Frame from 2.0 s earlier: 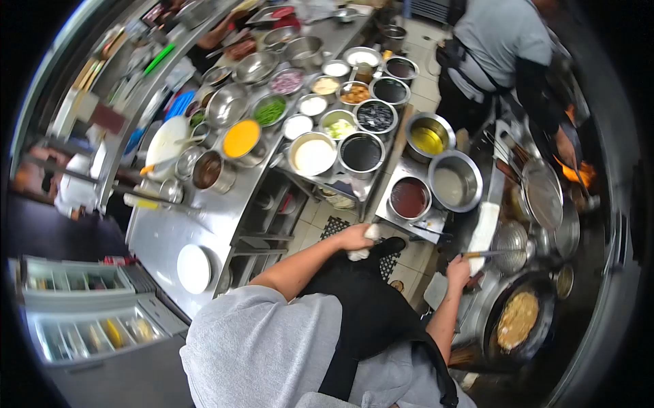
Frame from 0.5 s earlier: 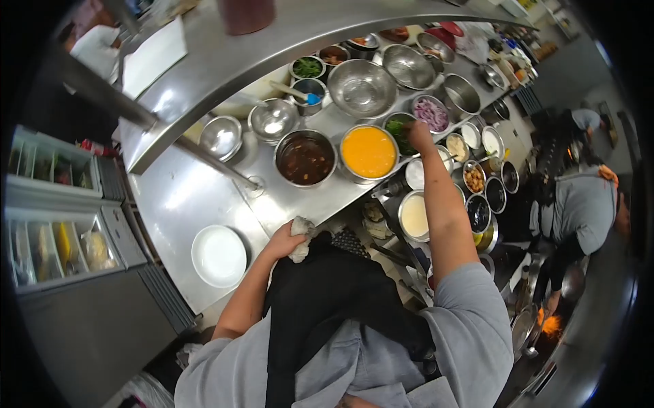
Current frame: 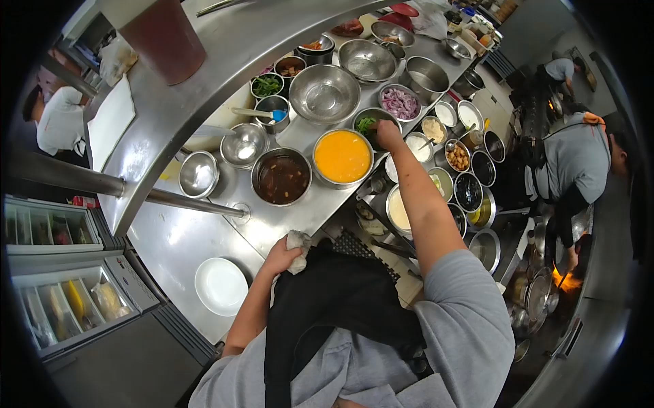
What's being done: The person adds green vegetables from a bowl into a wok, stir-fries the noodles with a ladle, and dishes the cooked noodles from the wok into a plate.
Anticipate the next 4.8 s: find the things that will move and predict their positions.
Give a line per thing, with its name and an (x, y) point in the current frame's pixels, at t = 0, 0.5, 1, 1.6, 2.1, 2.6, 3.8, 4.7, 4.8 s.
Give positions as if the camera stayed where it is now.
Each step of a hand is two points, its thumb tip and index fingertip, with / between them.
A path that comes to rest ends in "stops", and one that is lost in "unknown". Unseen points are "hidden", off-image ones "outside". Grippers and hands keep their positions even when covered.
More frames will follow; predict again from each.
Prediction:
white cloth: (297, 250) (301, 251) (303, 254) (306, 252) (323, 255) (383, 273) (446, 331) stops
handful of green vegetables: (370, 128) (369, 127) (377, 123) (383, 119) (387, 113) (508, 227) (513, 379) (483, 371) (483, 371)
left hand: (300, 251)/(299, 239) (303, 252)/(303, 240) (306, 254)/(306, 242) (309, 254)/(310, 242) (327, 254)/(330, 246) (386, 276)/(388, 272) (448, 333)/(450, 329) stops
right hand: (375, 135)/(369, 128) (374, 136)/(366, 125) (380, 127)/(378, 119) (384, 124)/(383, 116) (400, 114)/(398, 107) (528, 256)/(527, 248) (514, 385)/(515, 385) (508, 395)/(508, 394) (509, 398)/(508, 398)

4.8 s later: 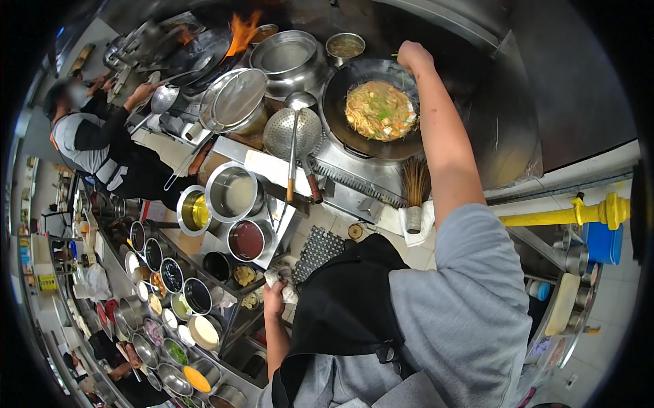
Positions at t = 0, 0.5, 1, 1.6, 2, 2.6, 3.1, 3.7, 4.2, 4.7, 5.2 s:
white cloth: (282, 286) (280, 286) (280, 287) (283, 284) (283, 284) (281, 281) (274, 328) (281, 329) (318, 344) (329, 341) (282, 293)
long metal ladle: (294, 138) (294, 138) (294, 138) (294, 138) (294, 138) (294, 138) (294, 138) (294, 138) (291, 135) (307, 103) (417, 103)
left hand: (283, 282)/(281, 275) (282, 282)/(281, 277) (281, 282)/(281, 276) (285, 284)/(284, 279) (285, 282)/(284, 276) (283, 278)/(282, 272) (279, 320)/(275, 319) (283, 323)/(284, 326) (312, 341)/(316, 344) (338, 338)/(336, 339) (284, 291)/(285, 290)
right hand: (406, 59)/(407, 60) (399, 49)/(397, 48) (400, 39)/(403, 44) (403, 42)/(400, 47) (393, 73)/(395, 79) (293, 286)/(295, 279) (386, 286)/(389, 292) (339, 249)/(345, 247) (271, 171)/(275, 182) (286, 156)/(293, 160) (416, 149)/(425, 156)

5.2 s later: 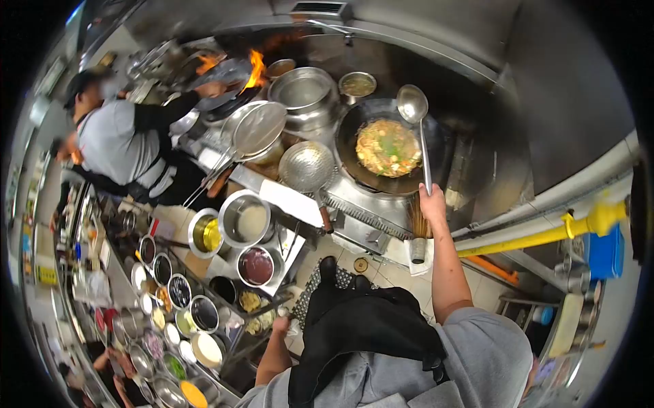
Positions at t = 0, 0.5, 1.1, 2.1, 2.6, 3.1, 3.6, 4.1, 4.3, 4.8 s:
white cloth: (288, 319) (285, 262) (276, 253) (288, 239) (288, 236) (295, 238) (294, 241) (306, 256) (308, 263) (313, 264)
long metal ladle: (422, 141) (405, 166) (419, 151) (407, 150) (414, 171) (398, 183) (416, 166) (410, 160) (400, 160) (402, 170)
left hand: (290, 317)/(291, 316) (288, 263)/(287, 261) (279, 251)/(278, 250) (290, 236)/(295, 234) (290, 233)/(294, 232) (298, 235)/(302, 234) (297, 238)/(300, 235) (310, 252)/(311, 251) (311, 257)/(309, 255) (316, 259)/(315, 257)
right hand: (421, 184)/(429, 190) (403, 191)/(408, 198) (414, 180)/(418, 190) (403, 174)/(409, 173) (422, 216)/(429, 203) (408, 222)/(415, 212) (403, 193)/(407, 198) (411, 185)/(411, 191) (406, 189)/(402, 196) (406, 202)/(409, 199)

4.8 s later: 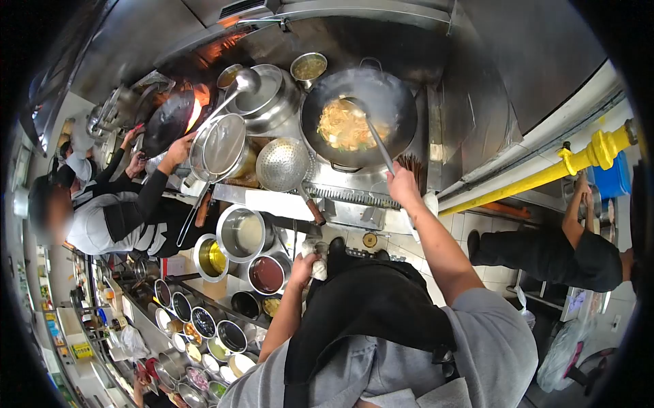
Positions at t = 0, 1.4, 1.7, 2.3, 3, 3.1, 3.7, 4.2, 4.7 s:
white cloth: (315, 260) (305, 202) (342, 171) (342, 189) (335, 208) (333, 208) (334, 209) (344, 173) (314, 237)
long metal ladle: (376, 140) (379, 141) (378, 163) (361, 152) (350, 151) (351, 154) (356, 147) (389, 129) (356, 137)
black wok with noodles: (359, 117) (359, 117) (361, 117) (358, 123) (352, 135) (352, 135) (354, 134) (354, 117) (353, 119)
left hand: (315, 255)/(315, 253) (304, 191)/(310, 195) (341, 158)/(351, 162) (340, 181)/(343, 182) (333, 199)/(336, 195) (332, 196)/(334, 190) (332, 198)/(336, 195) (341, 160)/(347, 161) (315, 225)/(320, 225)
right hand: (388, 173)/(390, 169) (403, 193)/(407, 173) (409, 210)/(412, 203) (376, 193)/(381, 184) (366, 191)/(374, 178) (371, 199)/(380, 185) (375, 196)/(382, 182) (402, 174)/(410, 163) (391, 166)/(386, 152)

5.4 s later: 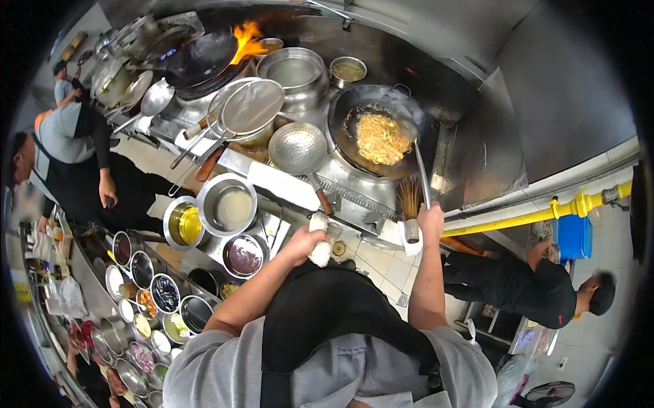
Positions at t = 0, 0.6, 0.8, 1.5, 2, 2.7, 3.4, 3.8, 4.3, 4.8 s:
white cloth: (320, 241) (247, 264) (223, 284) (211, 301) (217, 294) (219, 292) (247, 300) (299, 301) (348, 271) (328, 212)
long metal ladle: (419, 163) (275, 220) (208, 235) (190, 239) (192, 233) (192, 232) (193, 239) (321, 234) (445, 156) (442, 135)
left hand: (326, 235)/(328, 230) (248, 261)/(252, 253) (223, 280)/(224, 271) (208, 298)/(209, 290) (215, 292)/(216, 284) (217, 290)/(218, 282) (245, 297)/(244, 288) (300, 296)/(297, 288) (353, 266)/(350, 259) (336, 213)/(336, 202)
right hand: (419, 202)/(427, 202) (318, 259)/(321, 267) (240, 251)/(246, 257) (206, 244)/(217, 245) (207, 238)/(218, 240) (210, 239)/(218, 243) (216, 242)/(222, 251) (362, 253)/(355, 264) (445, 191)/(443, 201) (437, 183)/(438, 189)

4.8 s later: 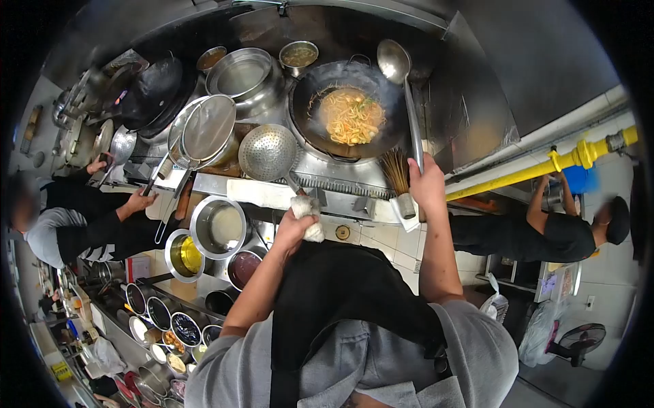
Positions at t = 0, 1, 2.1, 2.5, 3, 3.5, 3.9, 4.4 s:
white cloth: (308, 217) (344, 161) (338, 168) (337, 162) (321, 186) (324, 204) (337, 162) (344, 170)
long metal ladle: (409, 104) (385, 131) (361, 135) (378, 130) (375, 122) (355, 114) (410, 121) (373, 143)
left hand: (315, 218)/(314, 204) (343, 148)/(349, 149) (338, 157)/(342, 158) (338, 151)/(342, 151) (321, 175)/(325, 176) (325, 193)/(330, 194) (336, 149)/(344, 152) (343, 155)/(347, 154)
right hand: (414, 159)/(418, 165) (423, 175)/(425, 157) (389, 172)/(392, 166) (385, 192)/(389, 185) (386, 152)/(383, 157) (374, 138)/(374, 134) (443, 161)/(441, 147) (415, 164)/(416, 159)

